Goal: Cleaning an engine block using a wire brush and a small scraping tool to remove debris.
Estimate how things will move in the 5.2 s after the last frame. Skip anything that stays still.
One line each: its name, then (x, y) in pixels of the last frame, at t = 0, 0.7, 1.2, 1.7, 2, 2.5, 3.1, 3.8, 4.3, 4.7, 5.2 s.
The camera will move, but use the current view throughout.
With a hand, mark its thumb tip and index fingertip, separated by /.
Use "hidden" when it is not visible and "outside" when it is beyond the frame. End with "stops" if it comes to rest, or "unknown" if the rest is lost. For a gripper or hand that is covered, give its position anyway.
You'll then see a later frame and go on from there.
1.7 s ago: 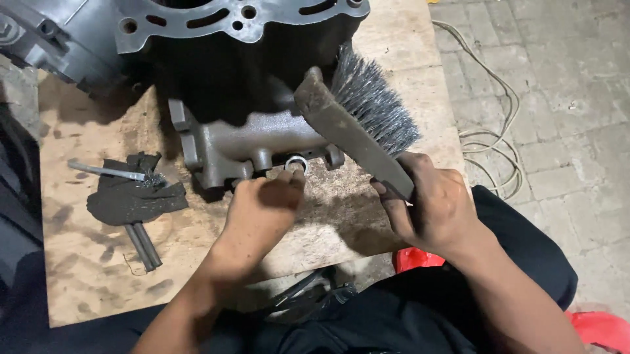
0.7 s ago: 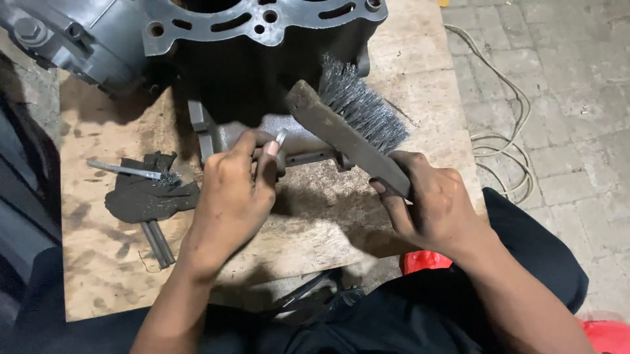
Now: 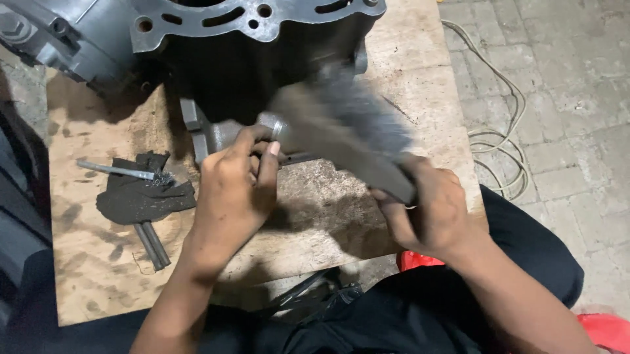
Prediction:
large wire brush: (346, 138) (304, 120) (302, 126) (312, 129) (326, 133) (444, 155) (311, 133) (321, 125) (310, 136) (315, 128) (310, 125)
small curved metal ring piece: (278, 131) hidden hidden (280, 129) (280, 128) (275, 117) (278, 125) (281, 135) (272, 126) (265, 119) (266, 122)
left hand: (274, 145)/(277, 134) (265, 142)/(269, 128) (271, 159)/(267, 150) (267, 147)/(265, 133) (264, 144)/(264, 127) (270, 138)/(267, 124) (275, 146)/(270, 144) (277, 145)/(280, 135) (267, 142)/(270, 136) (260, 137)/(264, 133) (266, 142)/(269, 141)
right hand: (376, 185)/(375, 169) (345, 190)/(355, 169) (351, 196)/(350, 168) (360, 193)/(366, 171) (361, 188)/(363, 195) (361, 190)/(368, 180) (359, 198)/(358, 171) (367, 186)/(363, 163) (352, 199)/(353, 171) (352, 194)/(351, 167) (344, 189)/(344, 165)

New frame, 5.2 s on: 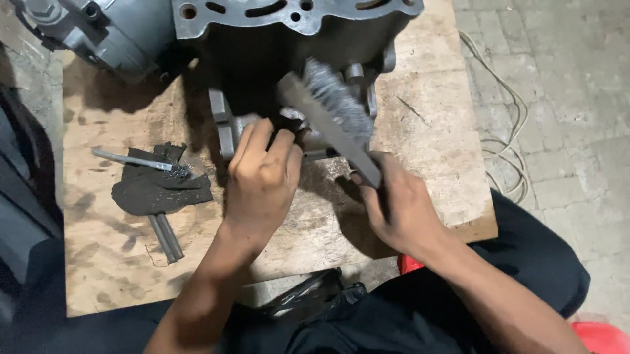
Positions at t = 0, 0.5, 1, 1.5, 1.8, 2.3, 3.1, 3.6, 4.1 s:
large wire brush: (333, 121) (350, 139) outside (541, 138) (341, 141) (470, 157) (492, 184) (332, 142) (392, 130)
small curved metal ring piece: (292, 115) (316, 111) (341, 107) (303, 132) (301, 123) (304, 123) (304, 125) (296, 128) (305, 127)
left hand: (291, 135)/(294, 134) (282, 135)/(288, 139) (307, 129)/(309, 115) (292, 135)/(297, 130) (288, 133)/(288, 134) (296, 132)/(288, 131) (294, 133)/(287, 136) (292, 133)/(290, 131) (290, 135)/(293, 130)
right hand: (363, 186)/(365, 162) (368, 189)/(383, 167) (458, 213)/(548, 200) (405, 188)/(421, 186) (349, 198)/(369, 193) (376, 204)/(390, 199) (377, 203)/(394, 201) (353, 201)/(373, 192) (362, 193)/(381, 193)

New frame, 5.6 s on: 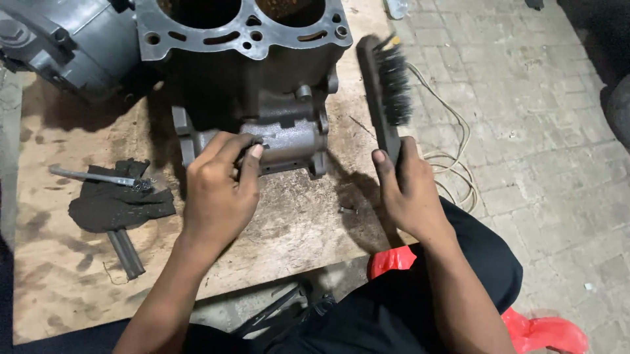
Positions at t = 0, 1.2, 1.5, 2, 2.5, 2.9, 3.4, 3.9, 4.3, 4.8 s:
large wire brush: (382, 98) (351, 148) stops
small curved metal ring piece: (258, 146) (273, 186) (301, 198) (311, 204) (310, 184) (307, 194) (304, 194) (307, 196) (303, 194) (312, 200)
small curved metal ring piece: (348, 209) hidden hidden hidden (327, 222) (325, 220) (323, 212) (322, 214) (321, 218) (320, 220)
left hand: (256, 147)/(257, 140) (258, 182)/(280, 184) (292, 194)/(302, 189) (302, 196)/(312, 202) (310, 205)/(310, 196) (314, 207)/(304, 194) (298, 205)/(298, 199) (305, 201)/(302, 199) (301, 197)/(301, 192) (309, 203)/(312, 204)
right hand: (379, 155)/(389, 159) (328, 211)/(322, 202) (318, 211)/(326, 187) (328, 210)/(325, 206) (329, 206)/(325, 197) (328, 207)/(323, 196) (327, 201)/(323, 194) (325, 202)/(322, 196) (323, 206)/(321, 192) (320, 209)/(322, 193)

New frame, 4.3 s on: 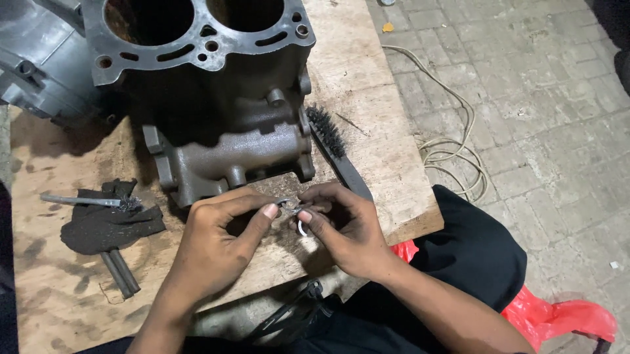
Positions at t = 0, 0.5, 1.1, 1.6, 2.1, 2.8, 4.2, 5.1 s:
small curved metal ring piece: (281, 205) (289, 210) (273, 210) (262, 227) (258, 227) (277, 230) (259, 229) (271, 229)
small curved metal ring piece: (301, 228) (302, 229) (293, 209) (293, 220) (293, 230) hidden (300, 210) hidden
left hand: (277, 208)/(280, 202) (285, 214)/(291, 214) (262, 230)/(266, 211) (254, 237)/(254, 226) (251, 232)/(249, 219) (280, 243)/(276, 224) (255, 244)/(254, 210) (251, 239)/(274, 213)
right hand: (301, 215)/(300, 201) (301, 219)/(302, 202) (299, 204)/(300, 194) (312, 197)/(305, 194) (301, 235)/(300, 214) (284, 230)/(283, 223) (305, 224)/(297, 205) (304, 228)/(296, 214)

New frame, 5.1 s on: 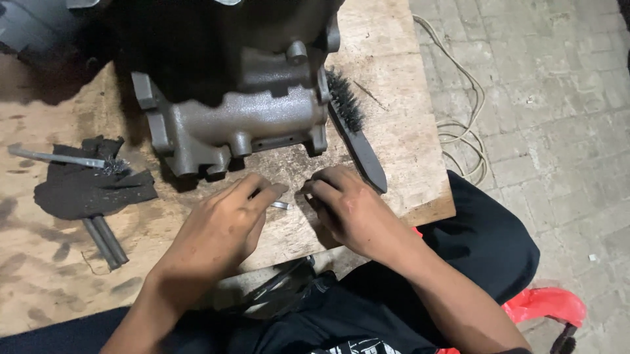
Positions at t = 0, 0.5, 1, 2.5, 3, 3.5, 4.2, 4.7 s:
small curved metal ring piece: hidden hidden hidden hidden hidden hidden (319, 190) (298, 191)
left hand: (256, 215)/(282, 188) (267, 213)/(289, 191) (275, 210)/(278, 186) (272, 215)/(275, 198) (271, 216)/(276, 201) (272, 216)/(273, 204) (270, 216)/(270, 200) (270, 222)/(269, 199)
right hand: (315, 207)/(307, 191) (316, 209)/(316, 195) (292, 219)/(294, 198) (295, 221)/(290, 209) (291, 218)/(286, 209) (294, 219)/(289, 209) (334, 205)/(329, 186) (313, 205)/(312, 192)

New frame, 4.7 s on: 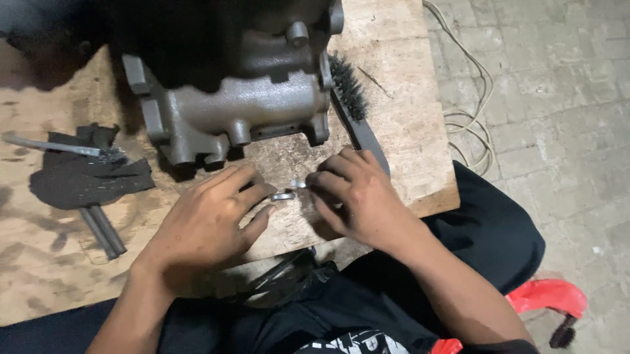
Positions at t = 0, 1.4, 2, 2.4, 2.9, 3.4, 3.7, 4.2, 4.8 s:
left hand: (269, 215)/(268, 192) (271, 212)/(271, 194) (270, 208)/(270, 195) (268, 199)/(266, 197) (271, 201)/(264, 198) (268, 202)/(263, 196) (267, 202)/(261, 202) (277, 199)/(274, 193) (260, 184)/(262, 178)
right hand: (313, 198)/(312, 184) (294, 211)/(291, 189) (289, 208)/(291, 196) (300, 209)/(295, 198) (292, 204)/(283, 191) (291, 206)/(283, 186) (289, 206)/(285, 190) (287, 207)/(294, 195) (340, 163)/(357, 127)

